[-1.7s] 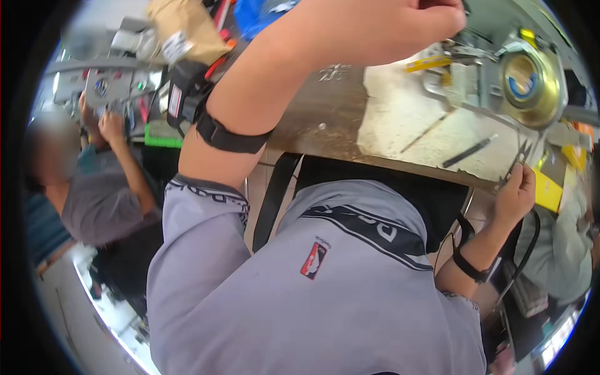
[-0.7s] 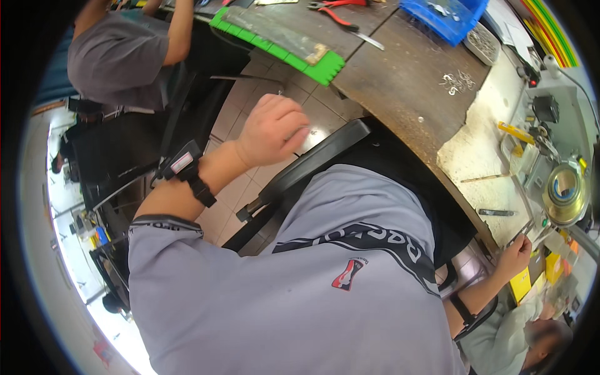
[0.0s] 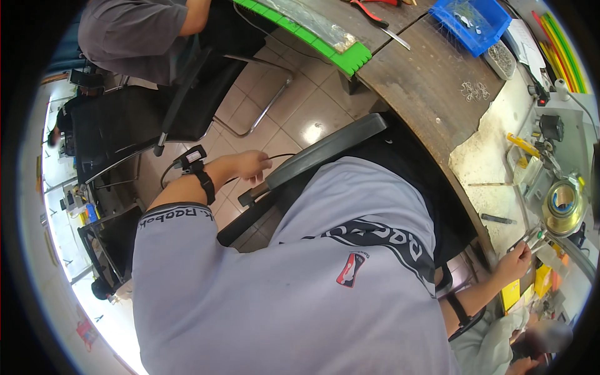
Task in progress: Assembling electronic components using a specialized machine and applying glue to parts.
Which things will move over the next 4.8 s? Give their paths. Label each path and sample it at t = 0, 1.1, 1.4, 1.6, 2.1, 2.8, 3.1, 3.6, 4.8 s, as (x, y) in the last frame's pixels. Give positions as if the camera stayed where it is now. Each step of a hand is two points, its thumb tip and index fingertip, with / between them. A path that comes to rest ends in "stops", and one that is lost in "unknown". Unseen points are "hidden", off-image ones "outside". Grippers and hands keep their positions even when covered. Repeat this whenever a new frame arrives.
small metal snips: (526, 237) (524, 240) (524, 236) (522, 237) (516, 248) (516, 246) (518, 239) (509, 243) (509, 243)
black cable with velcro tie: (279, 156) (228, 169) (167, 165) (182, 161) (283, 145) (348, 191) (339, 180) (336, 178) (286, 180)
left hand: (272, 165)/(266, 177) (201, 142)/(198, 137) (112, 132)/(122, 128) (72, 122)/(77, 112) (251, 26)/(253, 21) (386, 121)/(384, 118) (384, 107)/(383, 105) (370, 100)/(369, 96) (357, 110)/(363, 98)
right hand: (523, 242)/(521, 246) (522, 243)/(520, 247) (522, 239)/(521, 243) (522, 238)/(521, 240) (518, 250)/(517, 251) (515, 249)/(513, 250) (513, 244)/(513, 248) (521, 246)/(521, 245) (300, 183)/(301, 174)

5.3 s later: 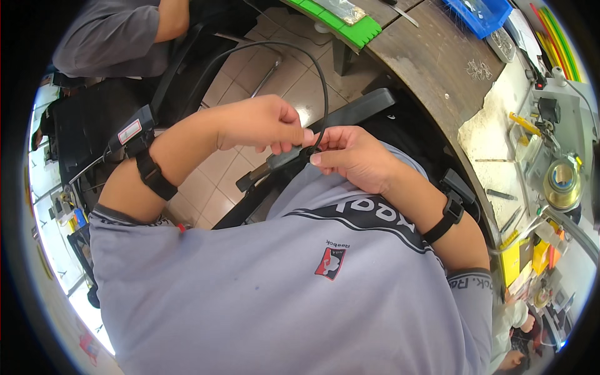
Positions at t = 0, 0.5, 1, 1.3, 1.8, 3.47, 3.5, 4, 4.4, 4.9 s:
black cable with velcro tie: (312, 147) (315, 145) (315, 151) (310, 151) (309, 140) (318, 127) (319, 127) (317, 130) (300, 123) (299, 120)
left hand: (302, 145)/(293, 146) (309, 153)/(307, 148) (303, 160)/(309, 152) (302, 157)/(303, 151) (300, 146)/(304, 147) (311, 119)/(313, 108) (311, 121)/(313, 106) (309, 134)/(310, 129) (296, 133)/(293, 130) (295, 115)/(294, 110)
right hand: (313, 159)/(309, 150) (316, 158)/(315, 142) (319, 158)/(319, 143) (320, 167)/(320, 148) (319, 156)/(316, 141) (331, 135)/(324, 142) (332, 135)/(324, 142) (329, 139)/(322, 143) (328, 131)/(324, 134) (328, 135)/(330, 124)

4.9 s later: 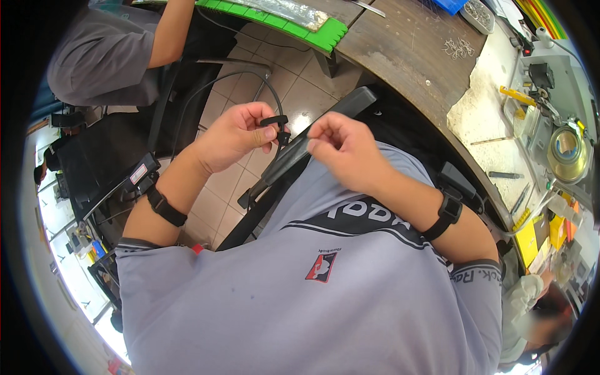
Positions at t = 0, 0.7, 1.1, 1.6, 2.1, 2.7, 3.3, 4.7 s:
black cable with velcro tie: (282, 135) (305, 146) (310, 149) (314, 149) (311, 157) (305, 153) (302, 152) (293, 164)
left hand: (276, 132)/(276, 126) (292, 155)/(290, 147) (279, 144)/(276, 141) (294, 126)/(290, 134) (292, 139)/(289, 147) (294, 134)/(289, 140) (295, 129)/(301, 150) (266, 191)/(266, 185)
right hand: (312, 145)/(314, 133) (303, 158)/(312, 160) (311, 153)/(317, 158) (318, 155)/(325, 158) (315, 164)/(323, 166) (313, 149)/(323, 159) (307, 145)/(305, 156) (299, 153)/(300, 158)

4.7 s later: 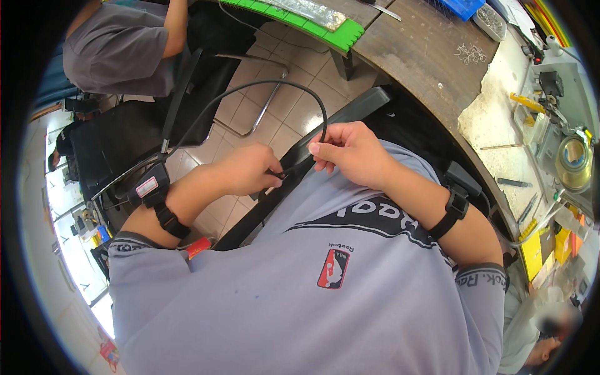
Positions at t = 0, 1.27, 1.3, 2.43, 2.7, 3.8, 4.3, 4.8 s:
black cable with velcro tie: (305, 158) (301, 170) (301, 170) (302, 169) (286, 172) (286, 176) (277, 176) (275, 173)
left hand: (276, 184)/(277, 178) (268, 170)/(270, 170) (268, 171)/(271, 172) (280, 180)/(290, 179) (280, 177)/(290, 179) (280, 185)/(287, 171) stops
right hand: (312, 148)/(312, 153) (318, 156)/(322, 162) (318, 156)/(322, 162) (319, 154)/(322, 158) (318, 147)/(328, 147) (292, 193)/(298, 192) (286, 186)/(287, 183) (278, 170)/(283, 164)

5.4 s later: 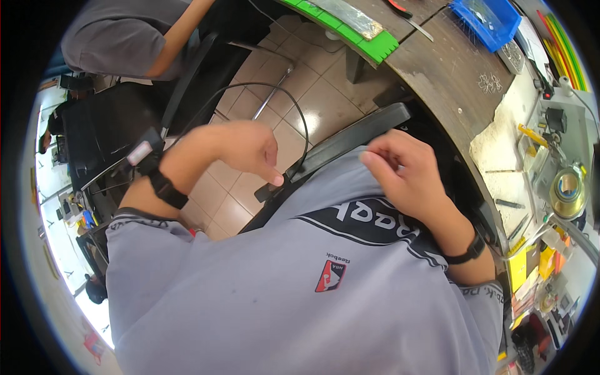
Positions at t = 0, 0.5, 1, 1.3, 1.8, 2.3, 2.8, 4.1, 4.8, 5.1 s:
black cable with velcro tie: hidden hidden (383, 329) (383, 329) (383, 329) (384, 319) (400, 308) (396, 307) (394, 309) (391, 311)
left hand: (275, 182)/(263, 166) (474, 195)/(490, 170) (465, 226)/(462, 205) (455, 226)/(454, 226) (395, 305)/(397, 300) (359, 312)/(363, 299) (367, 291)/(368, 289) (373, 292)/(379, 292) (370, 290)/(372, 286) (364, 297)/(369, 289)
right hand: (369, 159)/(374, 157) (500, 242)/(501, 243) (509, 315)/(506, 314) (473, 353)/(472, 354) (485, 358)/(481, 360) (490, 342)/(487, 343) (472, 325)/(469, 326) (362, 295)/(357, 295) (370, 303)/(363, 303) (369, 306)/(363, 303)

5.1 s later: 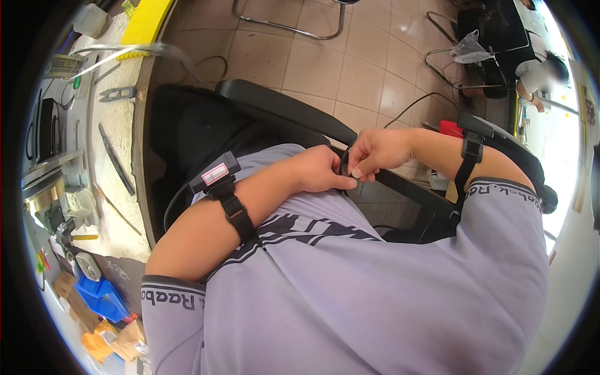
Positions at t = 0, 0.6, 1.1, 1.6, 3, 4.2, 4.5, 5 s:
black cable with velcro tie: (344, 160) (341, 160) (342, 164) (339, 163) (351, 169) (354, 159) (359, 158) (355, 152)
left hand: (344, 189)/(335, 183) (346, 190)/(337, 183) (341, 191)/(344, 179) (335, 182)/(340, 174) (342, 183)/(336, 177) (344, 170)/(339, 166) (352, 172)/(346, 172) (355, 167)/(354, 167)
right hand: (356, 173)/(357, 176) (358, 170)/(359, 171) (368, 153)/(369, 155) (368, 142)/(368, 145) (363, 167)/(378, 171) (363, 154)/(362, 155) (370, 157)/(368, 153) (361, 156)/(372, 144)

